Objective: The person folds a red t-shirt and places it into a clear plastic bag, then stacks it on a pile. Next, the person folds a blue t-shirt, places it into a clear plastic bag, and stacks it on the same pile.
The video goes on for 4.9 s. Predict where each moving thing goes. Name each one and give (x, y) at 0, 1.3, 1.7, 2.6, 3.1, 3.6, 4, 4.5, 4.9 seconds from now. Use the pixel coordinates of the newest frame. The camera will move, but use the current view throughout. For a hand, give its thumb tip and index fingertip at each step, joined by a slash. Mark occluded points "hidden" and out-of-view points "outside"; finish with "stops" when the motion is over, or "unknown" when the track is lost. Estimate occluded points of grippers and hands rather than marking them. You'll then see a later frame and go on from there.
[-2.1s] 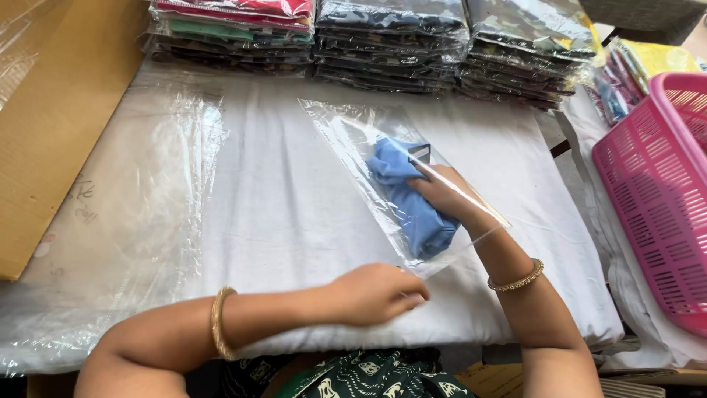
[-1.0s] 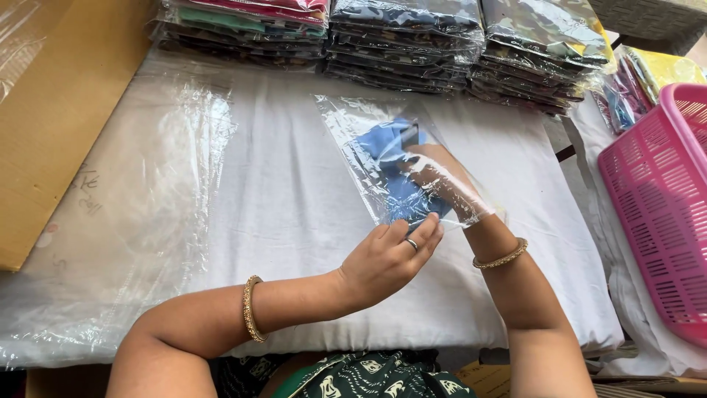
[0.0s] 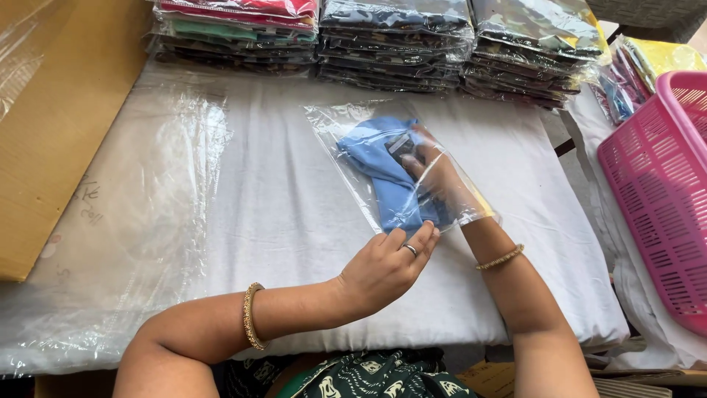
blue t-shirt: (392, 171) (363, 167) (363, 156) (372, 155) (392, 173) (389, 175) stops
clear plastic bag: (398, 166) (372, 176) (374, 171) (388, 174) (403, 192) stops
left hand: (408, 259)/(432, 230) (345, 149)/(347, 135) (304, 115)/(283, 101) (317, 131)/(305, 99) (333, 134)/(323, 105) (332, 133)/(331, 112) (324, 114)/(324, 109) (328, 124)/(319, 110) (318, 118)/(316, 104)
right hand: (406, 161)/(413, 148) (324, 153)/(318, 132) (318, 145)/(312, 123) (385, 136)/(390, 112) (390, 165)/(394, 147) (388, 185)/(379, 175) (386, 189)/(376, 190) (369, 207)/(364, 202) (343, 172)/(336, 146)

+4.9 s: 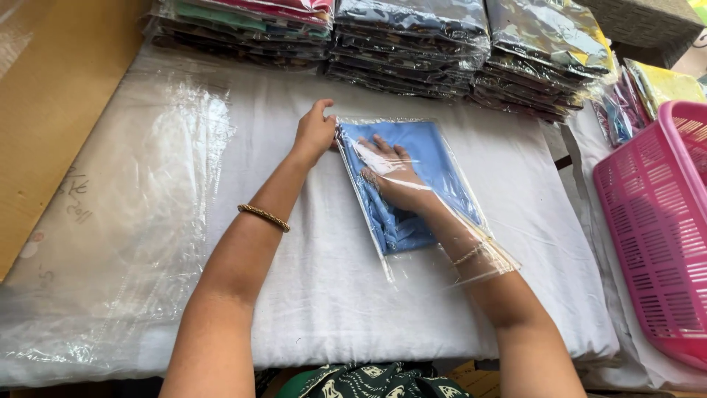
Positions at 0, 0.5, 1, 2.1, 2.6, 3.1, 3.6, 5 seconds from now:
blue t-shirt: (407, 184) (397, 166) (391, 157) (392, 155) (392, 157) (382, 151) (379, 153) (393, 149)
clear plastic bag: (414, 197) (407, 181) (401, 171) (400, 171) (398, 173) (385, 170) (382, 168) (392, 172)
left hand: (336, 117)/(335, 103) (327, 110)/(323, 96) (331, 118)/(320, 94) (334, 114)/(321, 87) (349, 131)/(338, 104) (399, 197)/(392, 165) (358, 199)/(340, 163) (334, 190)/(340, 155)
right hand: (363, 175)/(357, 147) (349, 151)/(338, 127) (394, 145)/(403, 121) (364, 230)/(351, 197) (413, 224)/(424, 187) (408, 205)/(406, 172) (399, 199)/(399, 169) (452, 198)/(448, 192)

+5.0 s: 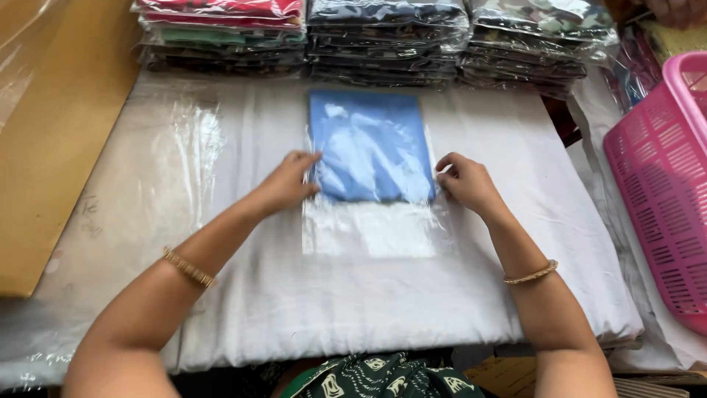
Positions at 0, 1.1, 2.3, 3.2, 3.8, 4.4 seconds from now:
left hand: (317, 194)/(320, 159) (350, 194)/(347, 189) (343, 131)/(350, 124) (369, 167)/(374, 141) (235, 99)/(187, 87) (329, 224)/(351, 201)
right hand: (436, 188)/(432, 182) (346, 224)/(339, 192) (328, 213)/(329, 202) (370, 203)/(353, 190) (362, 211)/(355, 176) (432, 212)/(411, 197)

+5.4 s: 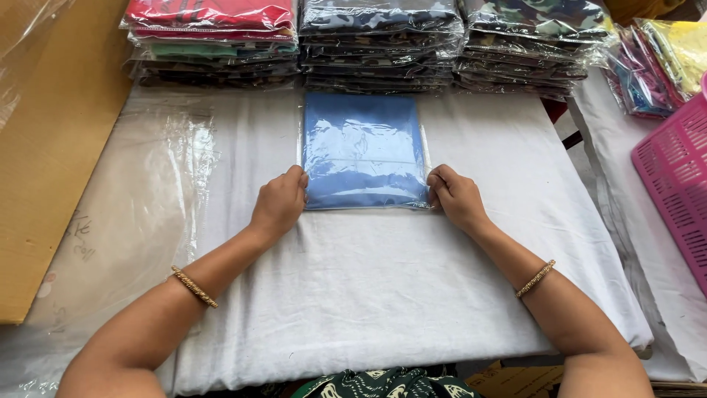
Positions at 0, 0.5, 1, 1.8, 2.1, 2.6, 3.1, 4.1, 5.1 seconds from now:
blue t-shirt: (363, 150) (363, 150) (355, 145) (334, 129) (351, 123) (363, 175) (362, 179) (360, 175) (358, 174)
clear plastic bag: (363, 153) (364, 152) (355, 147) (334, 129) (351, 123) (365, 177) (364, 180) (360, 176) (359, 175)
left hand: (306, 176)/(304, 189) (316, 171)/(326, 149) (368, 200)/(365, 163) (307, 138)/(304, 94) (265, 105)/(222, 39) (340, 178)/(328, 153) (346, 174)/(331, 147) (346, 159)/(326, 130) (358, 204)/(351, 167)
right hand: (430, 179)/(427, 187) (418, 175)/(424, 182) (387, 197)/(386, 163) (393, 136)/(388, 128) (431, 125)/(426, 120) (433, 160)/(432, 157) (432, 149)/(444, 130) (379, 161)/(395, 134) (413, 179)/(410, 178)

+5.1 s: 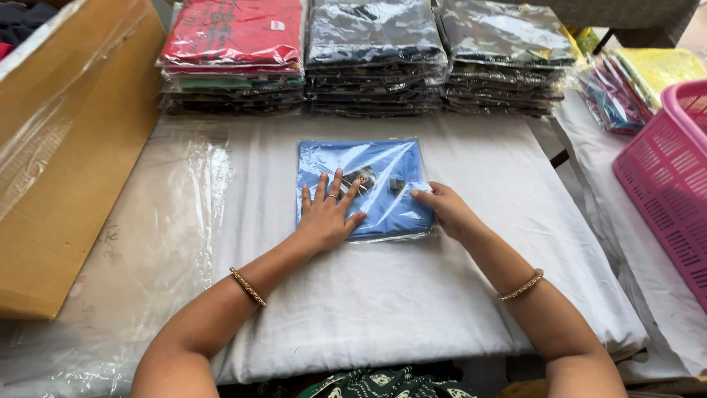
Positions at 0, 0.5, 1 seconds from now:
blue t-shirt: (363, 188) (333, 178) hidden
clear plastic bag: (365, 189) (335, 178) hidden
left hand: (364, 215)/(357, 182) (363, 181)/(372, 156) unknown
right hand: (414, 192)/(411, 192) (415, 162)/(400, 162) (365, 236)/(356, 218)

